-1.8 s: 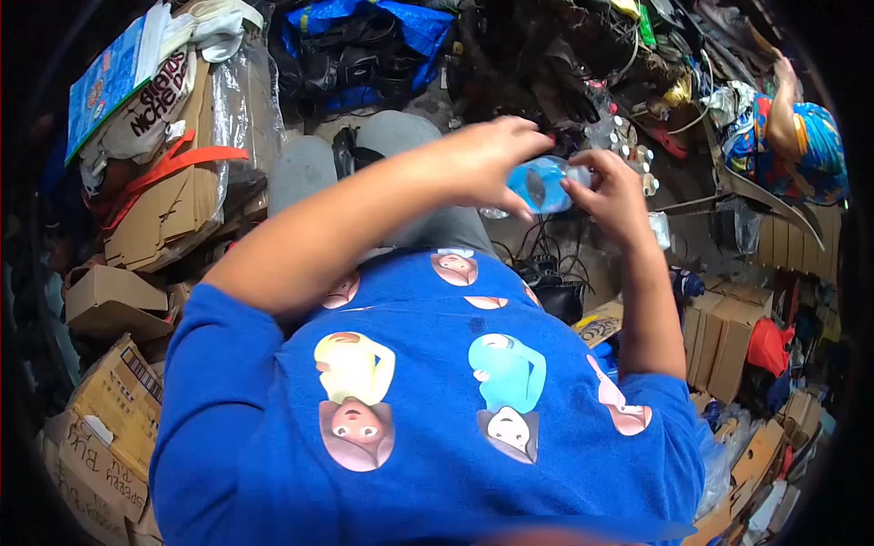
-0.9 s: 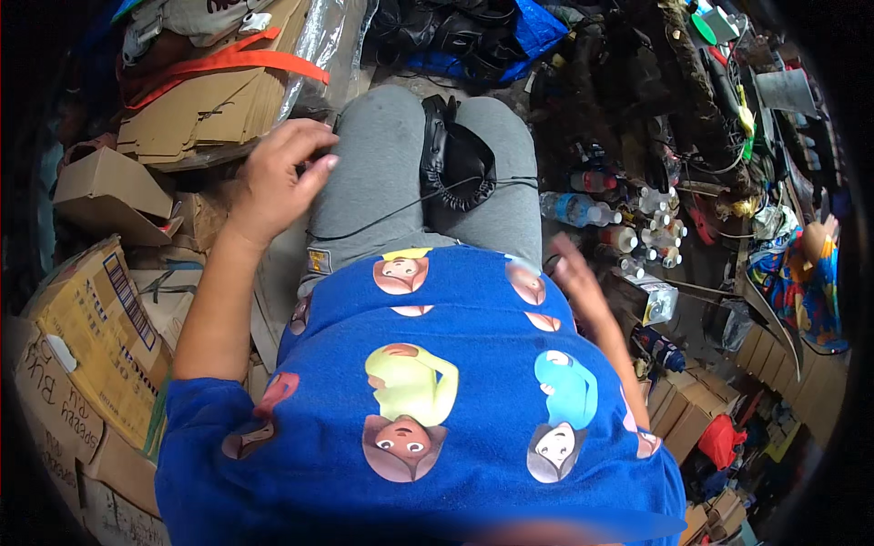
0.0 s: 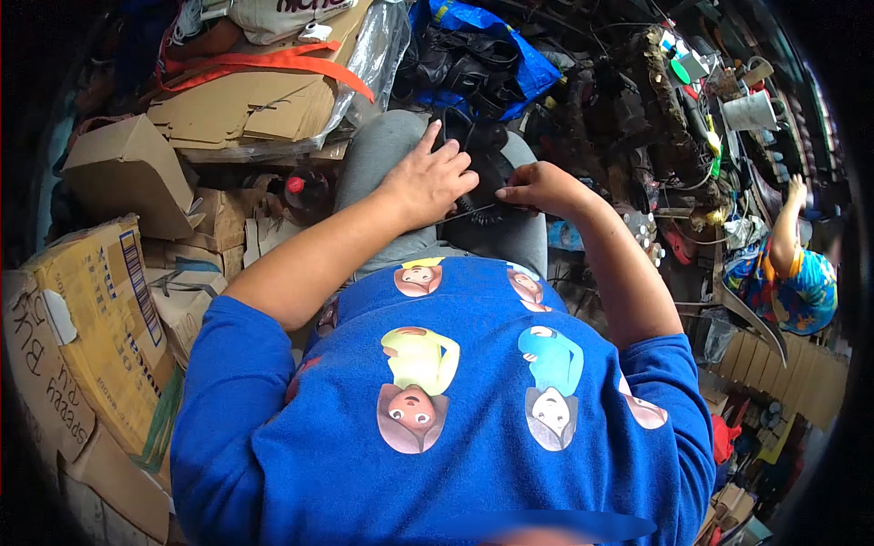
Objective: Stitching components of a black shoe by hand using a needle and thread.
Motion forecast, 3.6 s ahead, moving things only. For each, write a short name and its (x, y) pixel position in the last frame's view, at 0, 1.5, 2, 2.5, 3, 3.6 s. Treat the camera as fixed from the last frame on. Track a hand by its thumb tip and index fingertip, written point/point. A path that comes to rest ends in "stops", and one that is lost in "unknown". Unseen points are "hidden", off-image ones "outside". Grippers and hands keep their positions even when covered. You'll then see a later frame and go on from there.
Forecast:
black leather shoe: (478, 175) (487, 181) (489, 199) stops
metal sewing needle: hidden hidden (564, 200) (525, 203) (529, 208) (531, 212)
black thread: (471, 212) (421, 216) (529, 226) (530, 235) stops
left hand: (449, 205)/(467, 182) outside (510, 192)/(513, 183) (509, 198)/(510, 196) stops
right hand: (499, 200)/(512, 198) (524, 222)/(534, 223) (569, 229)/(572, 233) (541, 226)/(539, 212) (550, 224)/(543, 213) (556, 228)/(546, 216)

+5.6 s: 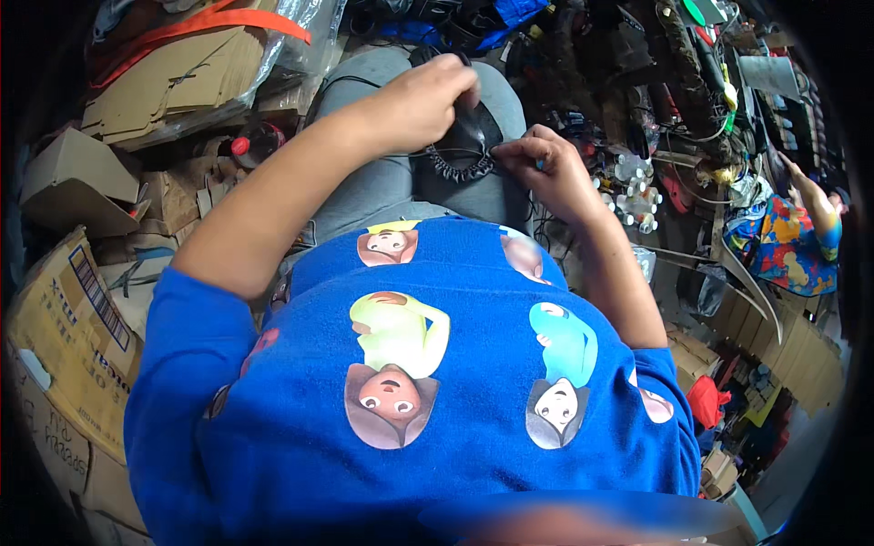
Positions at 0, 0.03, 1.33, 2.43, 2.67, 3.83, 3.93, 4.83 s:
black leather shoe: (463, 136) (464, 137) (470, 128) (469, 120) (461, 129) (466, 121) (465, 115) (455, 130)
black thread: (477, 128) (476, 129) (465, 153) (471, 158) (483, 162) (483, 157) (475, 150) (446, 145)
left hand: (451, 114)/(480, 100) (446, 117)/(475, 103) (451, 146)/(463, 145) (461, 158)/(460, 150) (433, 152)/(435, 144) (450, 152)/(455, 147) (449, 151)/(455, 148) (268, 143)/(265, 136)
right hand: (508, 165)/(498, 154) (508, 166)/(498, 154) (511, 167)/(492, 155) (489, 167)/(488, 157) (505, 164)/(508, 159) (514, 161)/(509, 157) (507, 161)/(497, 157) (590, 211)/(585, 204)

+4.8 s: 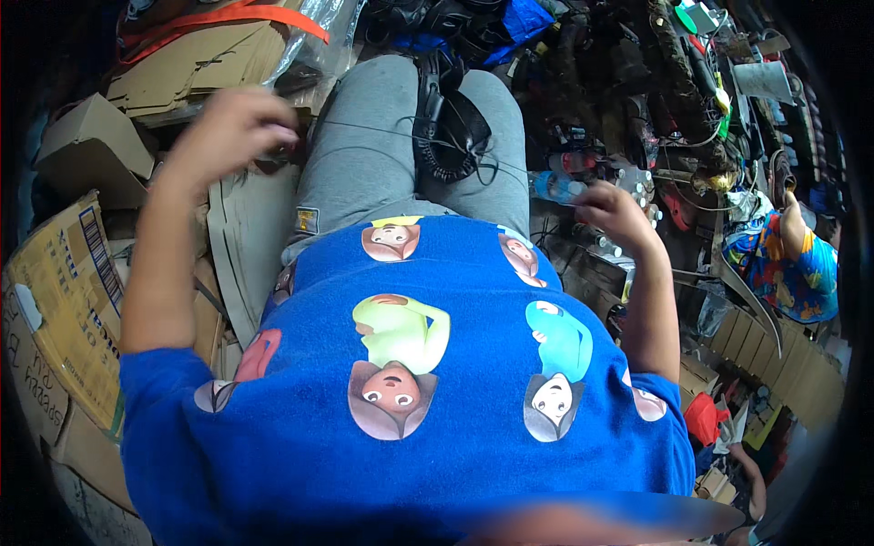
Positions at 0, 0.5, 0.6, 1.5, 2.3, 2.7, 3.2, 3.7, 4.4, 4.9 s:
black leather shoe: (452, 128) (451, 150) (450, 151) (449, 150) (449, 151) (453, 149) (447, 128) (447, 128) (450, 119) (434, 103)
metal sewing needle: hidden (504, 148) (493, 142) (477, 156) (475, 155) (481, 154) hidden hidden hidden hidden
black thread: (444, 145) (496, 154) (349, 81) (350, 81) (350, 83) (349, 84) (446, 148) (434, 129) (452, 108) (409, 100)
left hand: (276, 132)/(274, 126) (451, 141)/(468, 126) (468, 144)/(479, 131) (459, 153)/(479, 152) (455, 151)/(467, 144) (461, 148)/(469, 139) (377, 136)/(381, 118) (341, 43)/(337, 73) (440, 66)/(417, 48) (382, 40)/(372, 34)
right hand: (586, 214)/(581, 208) (524, 158)/(521, 148) (508, 150)/(504, 141) (498, 171)/(491, 161) (499, 161)/(487, 152) (497, 161)/(491, 149) (512, 178)/(520, 194) (586, 131)/(574, 172) (477, 146)/(482, 121) (452, 159)/(468, 158)

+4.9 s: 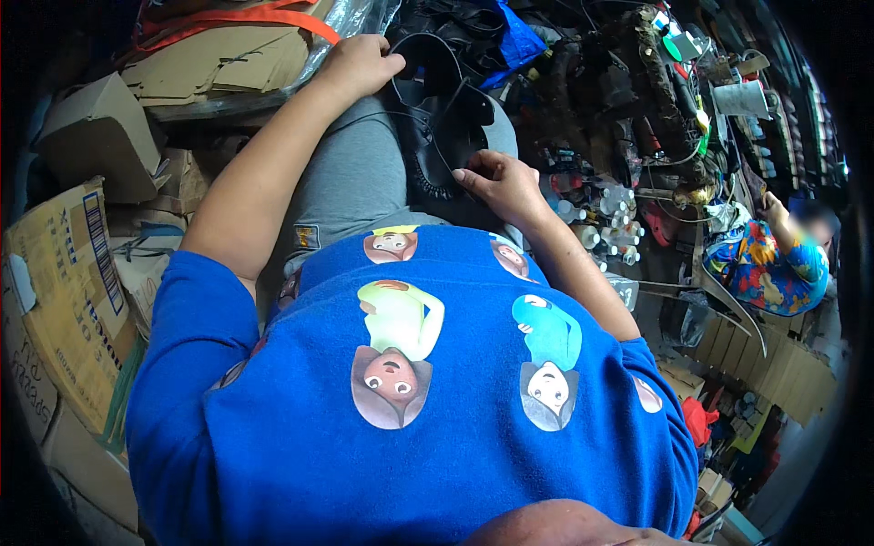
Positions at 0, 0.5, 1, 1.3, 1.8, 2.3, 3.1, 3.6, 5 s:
black leather shoe: (441, 123) (463, 125) (461, 118) (463, 108) (460, 126) (467, 127) (462, 146) stops
black thread: (414, 120) (475, 81) (406, 103) (399, 102) (383, 98) (493, 169) stops
left hand: (398, 60)/(386, 54) (439, 73)/(437, 59) (395, 48)/(389, 41) (459, 145)/(462, 116) (459, 187)/(461, 169) (467, 183)/(460, 168) (480, 145)/(484, 136) (474, 143)/(488, 147) (473, 155)/(488, 151)
right hand: (456, 175)/(469, 176) (478, 170)/(484, 174) (477, 160)/(484, 173) (480, 152)/(489, 157) (482, 152)/(498, 151) (509, 162)/(522, 172) (518, 179)/(504, 162) (518, 177)/(505, 163) (514, 170)/(498, 158)

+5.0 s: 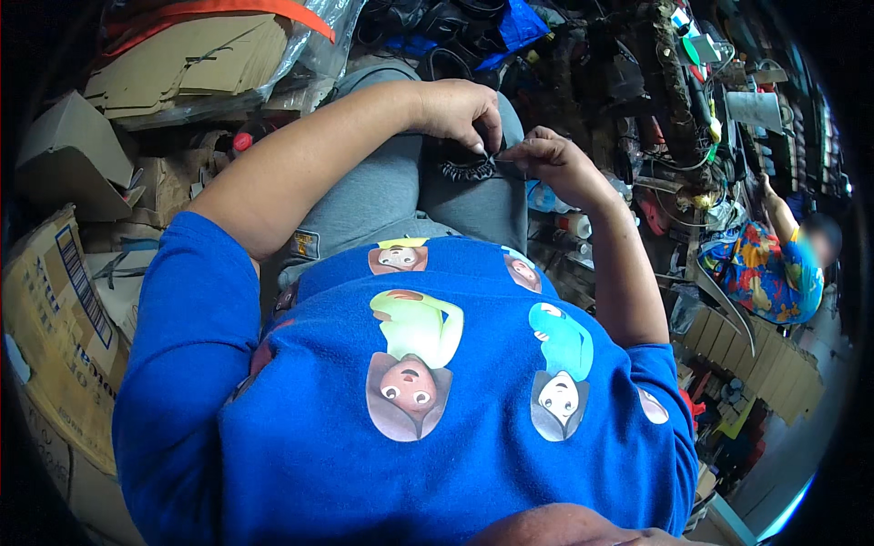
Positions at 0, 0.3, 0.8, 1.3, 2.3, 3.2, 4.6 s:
black leather shoe: (464, 147) (467, 150) (464, 145) (461, 127) stops
black thread: (500, 172) (505, 177) (489, 159) (444, 136) (462, 148) (472, 152) (504, 179)
left hand: (476, 153)/(491, 149) (477, 159)/(495, 154) (469, 151)/(486, 146) (358, 94)/(364, 75) (443, 143)/(461, 142) (457, 146)/(472, 148) (456, 151)/(459, 150)
right hand: (519, 170)/(503, 158) (519, 176)/(505, 164) (512, 173)/(502, 157) (505, 173)/(497, 160) (514, 174)/(492, 159) (502, 172)/(487, 155) (526, 192)/(526, 191)

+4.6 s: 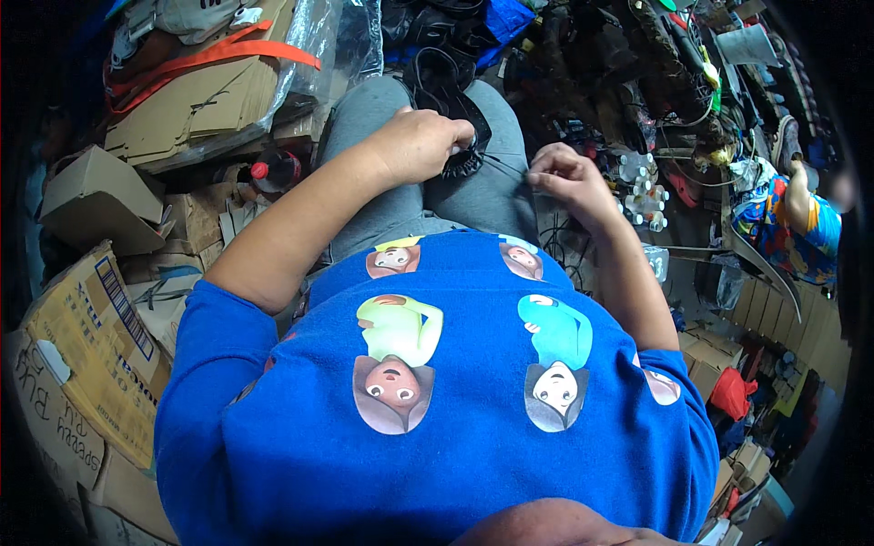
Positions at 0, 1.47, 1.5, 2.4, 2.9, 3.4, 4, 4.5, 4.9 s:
black leather shoe: (455, 120) (447, 126) (447, 126) (447, 126) (447, 126) (450, 142) (445, 140) (437, 141) (435, 146)
metal sewing needle: hidden hidden hidden hidden hidden (486, 132) (479, 146) (470, 146) (469, 145)
black thread: (504, 167) (449, 125) (450, 126) (462, 150) (435, 134) (495, 145) (360, 82) (356, 92) (353, 100)
left hand: (451, 148)/(455, 146) (408, 42)/(434, 44) (440, 67)/(454, 65) (436, 112)/(445, 119) (130, 141)/(126, 133) (462, 139)/(470, 125) (465, 143)/(468, 138) (452, 144)/(476, 143) (448, 150)/(466, 142)
right hand: (527, 176)/(529, 175) (526, 155)/(507, 148) (525, 156)/(506, 150) (556, 92)/(529, 105) (639, 213)/(637, 207) (509, 138)/(500, 128) (491, 151)/(485, 142) (494, 162)/(481, 151) (498, 146)/(478, 148)

